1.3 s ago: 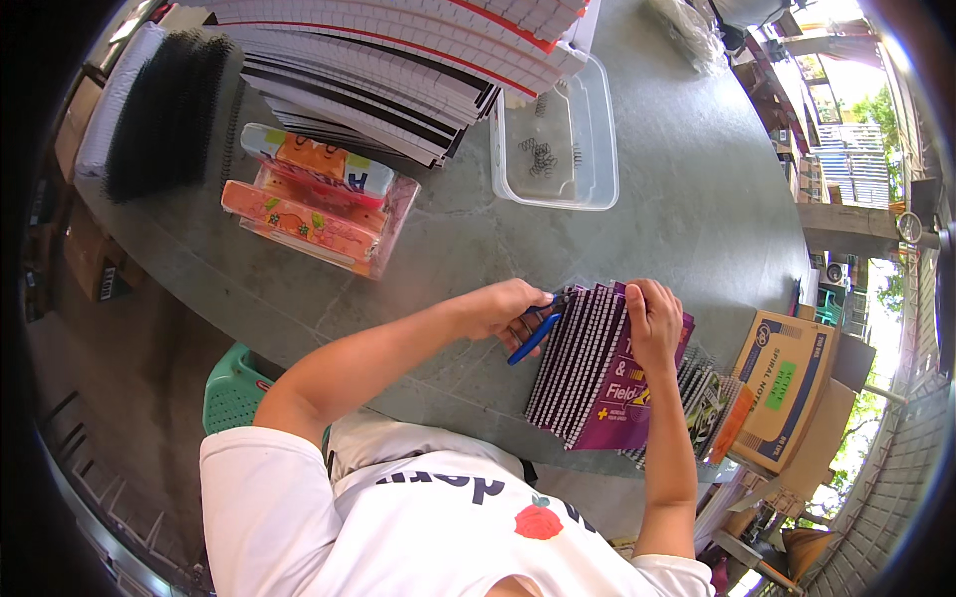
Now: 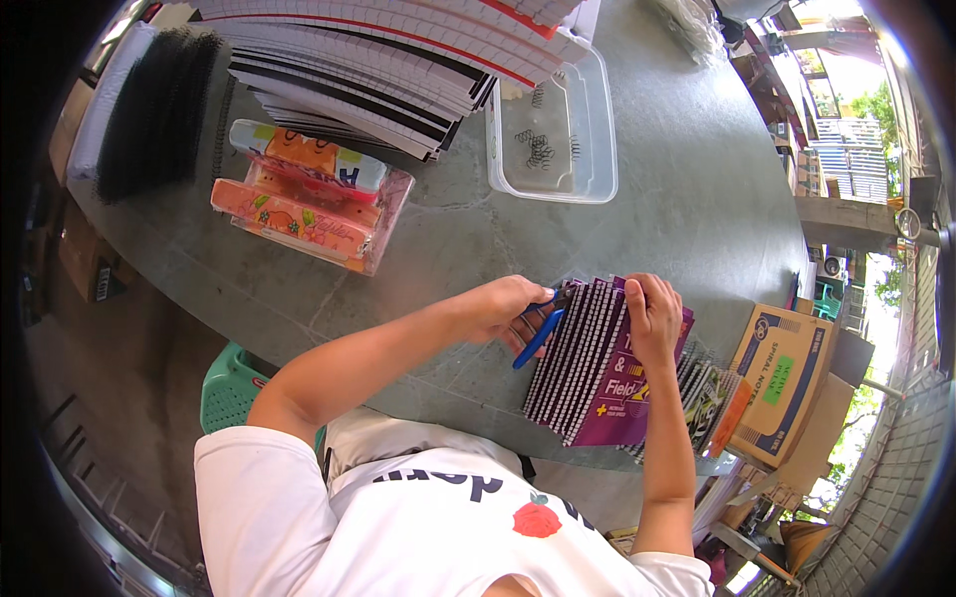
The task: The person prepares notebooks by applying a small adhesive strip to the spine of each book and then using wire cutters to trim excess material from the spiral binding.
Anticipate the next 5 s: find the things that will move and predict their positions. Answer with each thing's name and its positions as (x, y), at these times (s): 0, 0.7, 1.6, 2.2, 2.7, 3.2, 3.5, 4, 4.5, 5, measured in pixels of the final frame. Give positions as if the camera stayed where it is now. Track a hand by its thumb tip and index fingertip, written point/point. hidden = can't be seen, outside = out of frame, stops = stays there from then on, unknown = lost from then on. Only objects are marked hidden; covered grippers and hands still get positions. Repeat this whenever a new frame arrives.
blue-handled wire cutters: (544, 321) (530, 317) (539, 324) (543, 314) (565, 295) (570, 290) (559, 316) (565, 310) (576, 288) (582, 297)
left hand: (548, 294)/(550, 324) (548, 293)/(535, 315) (549, 299)/(542, 321) (556, 296)/(545, 308) (564, 302)/(547, 300) (569, 305)/(550, 299) (569, 296)/(563, 319) (577, 286)/(572, 315) (575, 297)/(562, 298) (581, 305)/(564, 289)

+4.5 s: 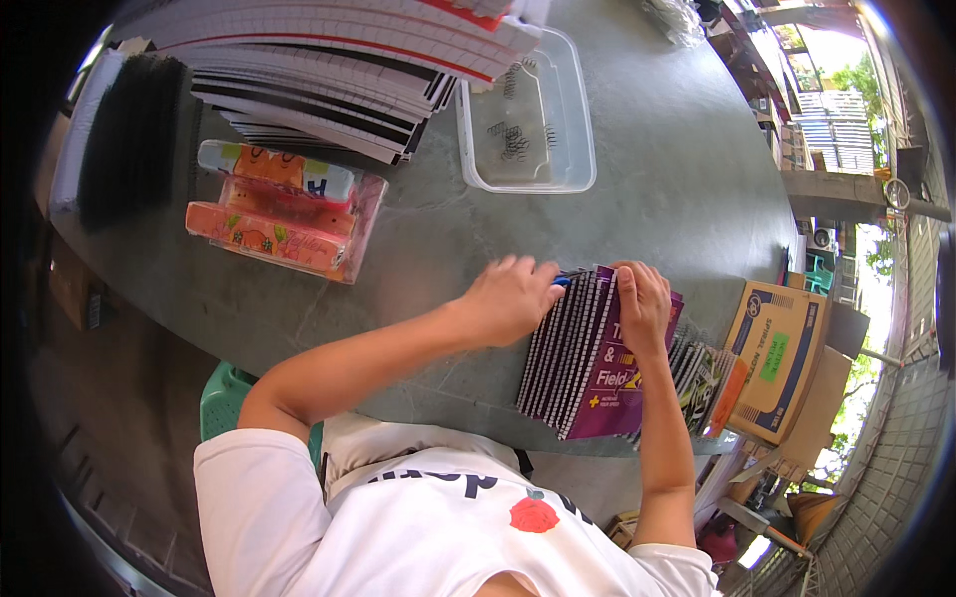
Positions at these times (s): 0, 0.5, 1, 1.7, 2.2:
blue-handled wire cutters: (559, 281) (565, 290) (590, 282) (449, 307) (449, 307)
left hand: (560, 289)/(547, 290) (566, 297)/(548, 281) (573, 289)/(556, 290) (518, 324)/(504, 263) (533, 301)/(522, 272)
right hand: (624, 269)/(614, 271) (622, 267)/(613, 270) (618, 267)/(608, 269) (669, 288)/(674, 268) (658, 318)/(608, 312)

